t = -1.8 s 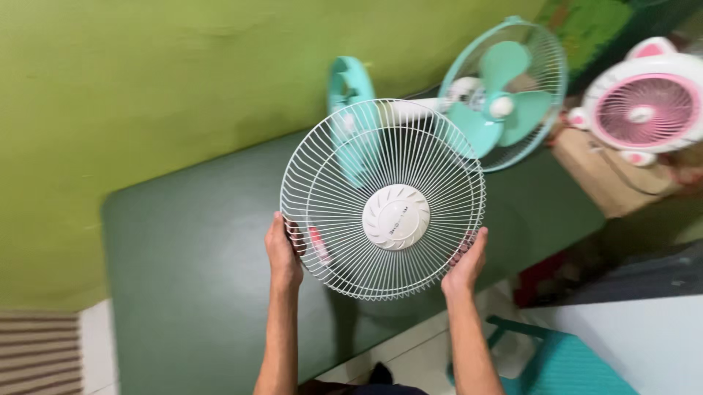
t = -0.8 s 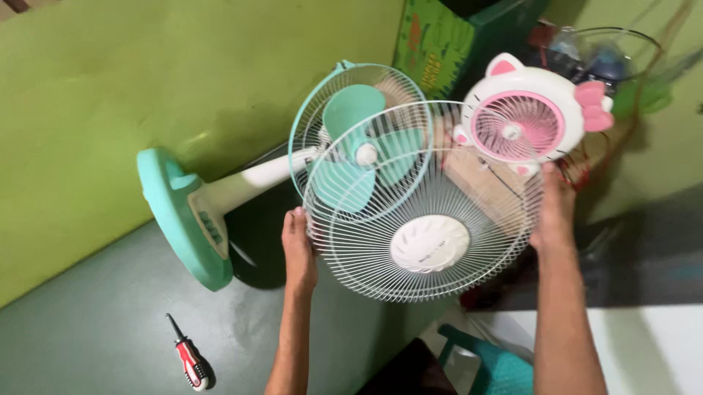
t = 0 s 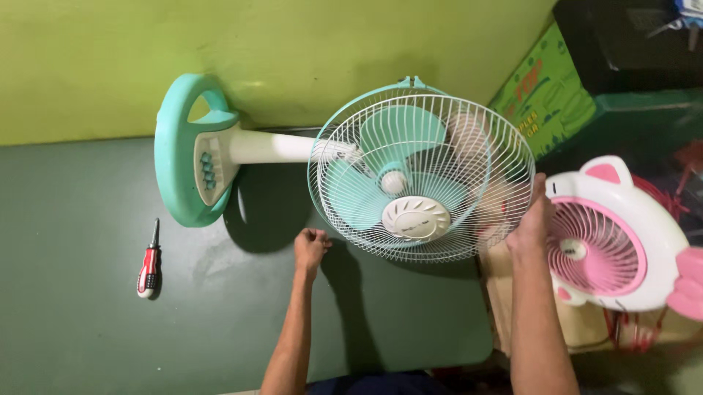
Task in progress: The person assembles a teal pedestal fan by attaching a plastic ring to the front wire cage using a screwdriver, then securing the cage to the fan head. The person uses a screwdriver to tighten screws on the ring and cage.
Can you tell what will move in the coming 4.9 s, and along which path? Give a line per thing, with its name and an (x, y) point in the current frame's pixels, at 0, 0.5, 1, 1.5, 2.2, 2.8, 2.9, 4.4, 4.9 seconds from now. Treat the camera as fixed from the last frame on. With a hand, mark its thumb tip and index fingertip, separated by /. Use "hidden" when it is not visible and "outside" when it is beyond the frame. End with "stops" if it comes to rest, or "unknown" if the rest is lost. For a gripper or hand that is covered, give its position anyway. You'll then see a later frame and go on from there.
white wire front fan cage: (424, 180) (412, 175) (408, 177) (404, 176) (407, 174) (405, 176) (408, 172) (399, 180) (403, 175)
left hand: (323, 229)/(323, 233) (342, 233)/(345, 230) (344, 235)/(347, 233) (343, 237)/(347, 231) (339, 236)/(344, 230) (334, 230)/(338, 226) (317, 220)/(319, 215) (332, 136)/(332, 127) (321, 147)/(324, 136)
right hand: (542, 176)/(522, 174) (517, 159)/(497, 158) (512, 159)/(493, 160) (509, 160)/(501, 165) (505, 156)/(503, 160) (485, 153)/(501, 163) (489, 151)/(509, 147) (461, 112)/(460, 116) (465, 113)/(473, 110)

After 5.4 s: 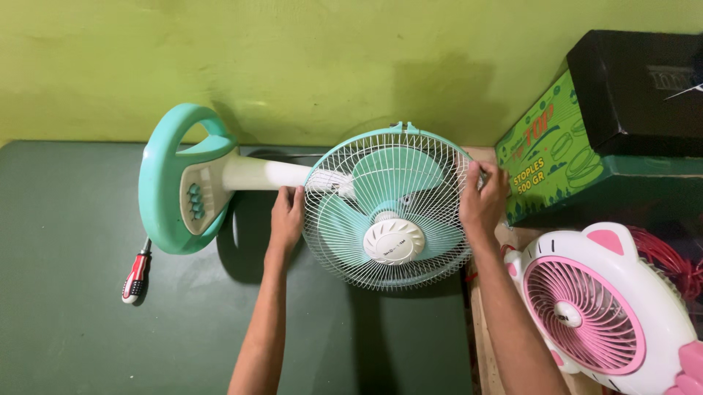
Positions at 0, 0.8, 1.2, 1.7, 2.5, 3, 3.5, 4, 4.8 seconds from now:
flag-patterned screwdriver: (138, 270) (138, 270) (138, 270) (138, 270) (121, 256) (125, 251) (137, 252) (81, 228) (412, 219)
left hand: (300, 187)/(299, 189) (310, 228)/(310, 237) (308, 242)/(321, 245) (303, 268)/(291, 277) (141, 278)/(140, 273) (131, 261)/(132, 260) (148, 260)/(133, 256) (104, 249)/(98, 242) (320, 177)/(316, 161)
right hand: (471, 165)/(477, 171) (485, 200)/(491, 209) (488, 201)/(489, 214) (459, 206)/(471, 218) (181, 268)/(184, 268) (156, 261)/(160, 262) (143, 248)/(153, 251) (140, 238)/(147, 228) (411, 228)/(414, 204)

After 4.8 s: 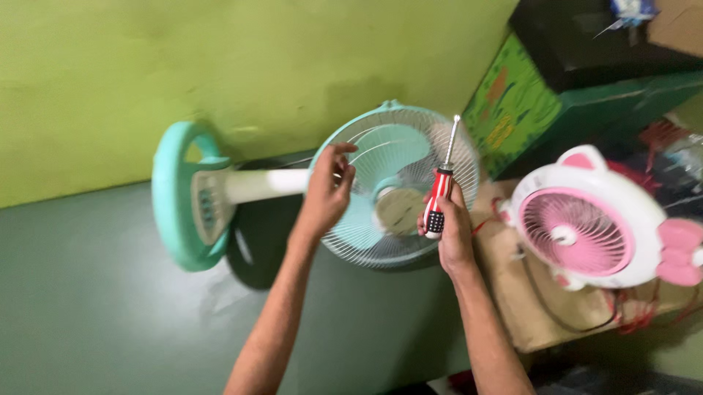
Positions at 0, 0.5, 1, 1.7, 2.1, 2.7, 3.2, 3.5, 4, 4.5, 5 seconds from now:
white wire front fan cage: (394, 188) (394, 188) (406, 197) (408, 195) (399, 193) (399, 193) (399, 195) (395, 198) stops
flag-patterned screwdriver: (443, 183) (507, 115) (463, 82) (460, 99) (454, 114) (454, 126) (454, 121) (451, 122) stops
teal and white pedestal fan: (304, 182) (304, 182) (306, 189) (302, 200) stops
left hand: (353, 165)/(346, 152) (345, 116)/(338, 116) (346, 130)/(343, 137) (342, 141)/(333, 150) (353, 110)/(343, 109) (371, 122)/(366, 118) (384, 132)/(383, 130) (383, 133)/(382, 132) (380, 136)/(376, 135) stops
right hand: (442, 193)/(437, 174) (505, 134)/(515, 119) (463, 93)/(468, 90) (479, 108)/(485, 108) (494, 94)/(485, 99) (492, 106)/(487, 113) (485, 103)/(489, 110) (482, 102)/(490, 109) (486, 109)/(488, 118) (483, 112)/(491, 114) (485, 103)/(490, 106)

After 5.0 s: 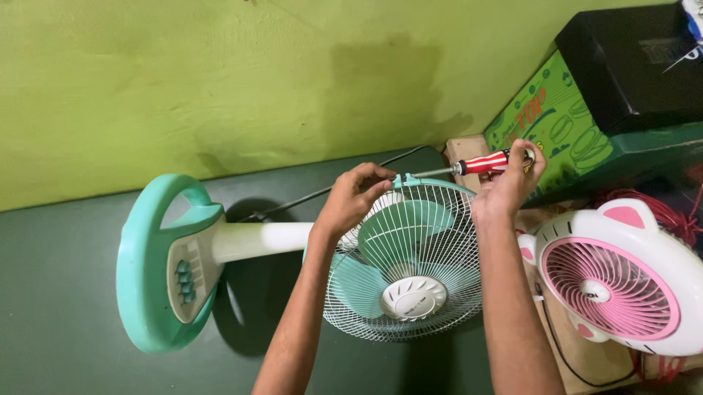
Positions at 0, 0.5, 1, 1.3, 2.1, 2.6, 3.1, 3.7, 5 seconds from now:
flag-patterned screwdriver: (476, 166) (474, 159) (467, 154) (463, 157) stops
right hand: (527, 143)/(530, 143) (533, 149)/(528, 137) (530, 133)/(526, 122) (525, 141)/(522, 126) (519, 139)/(524, 131) (525, 140)/(523, 128) (523, 140)/(523, 131) stops

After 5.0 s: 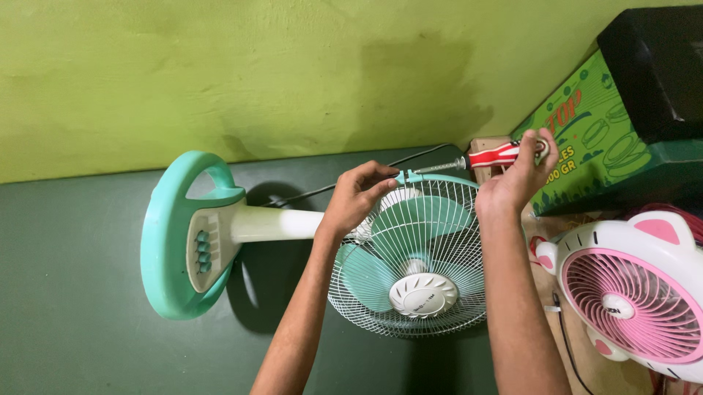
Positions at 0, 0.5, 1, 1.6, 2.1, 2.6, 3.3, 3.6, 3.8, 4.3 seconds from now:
right hand: (538, 138)/(545, 135) (542, 147)/(543, 129) (539, 136)/(544, 127) (544, 141)/(545, 124) (543, 134)/(544, 123) (539, 135)/(545, 124) (543, 139)/(544, 129) (546, 141)/(547, 132) (548, 149)/(545, 128) (544, 141)/(548, 133)

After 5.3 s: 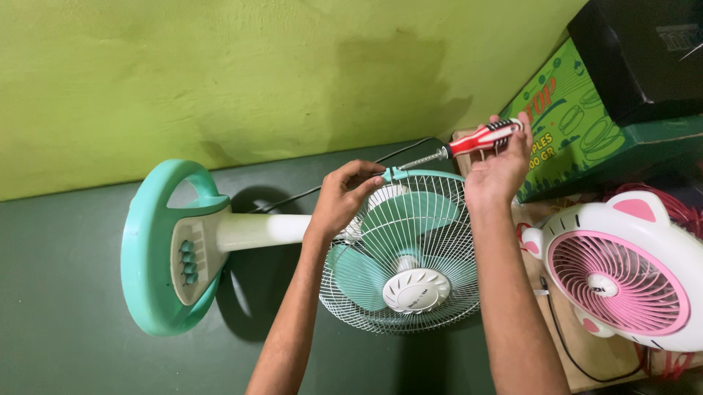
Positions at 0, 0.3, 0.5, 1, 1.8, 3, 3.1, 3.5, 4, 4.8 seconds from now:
white wire front fan cage: (405, 255) (407, 254) (407, 256) (409, 266) stops
flag-patterned screwdriver: (462, 146) (462, 145) (462, 148) (462, 155) (464, 153) (462, 155) (462, 154) (460, 160) (465, 160) (457, 159)
left hand: (382, 180)/(383, 171) (382, 180)/(382, 171) (382, 181)/(382, 172) (369, 181)/(360, 182) (366, 185)/(353, 186) (366, 182)/(354, 185) (364, 178)/(355, 184) (377, 183)/(377, 179) (391, 188)/(382, 182) (388, 191)/(377, 186)
right hand: (525, 128)/(523, 114) (525, 129)/(526, 113) (518, 127)/(524, 121) (519, 142)/(516, 124) (519, 138)/(525, 125) (522, 142)/(521, 127) (518, 141)/(521, 129) (513, 137)/(519, 132) (526, 138)/(527, 127) (513, 130)/(513, 125)

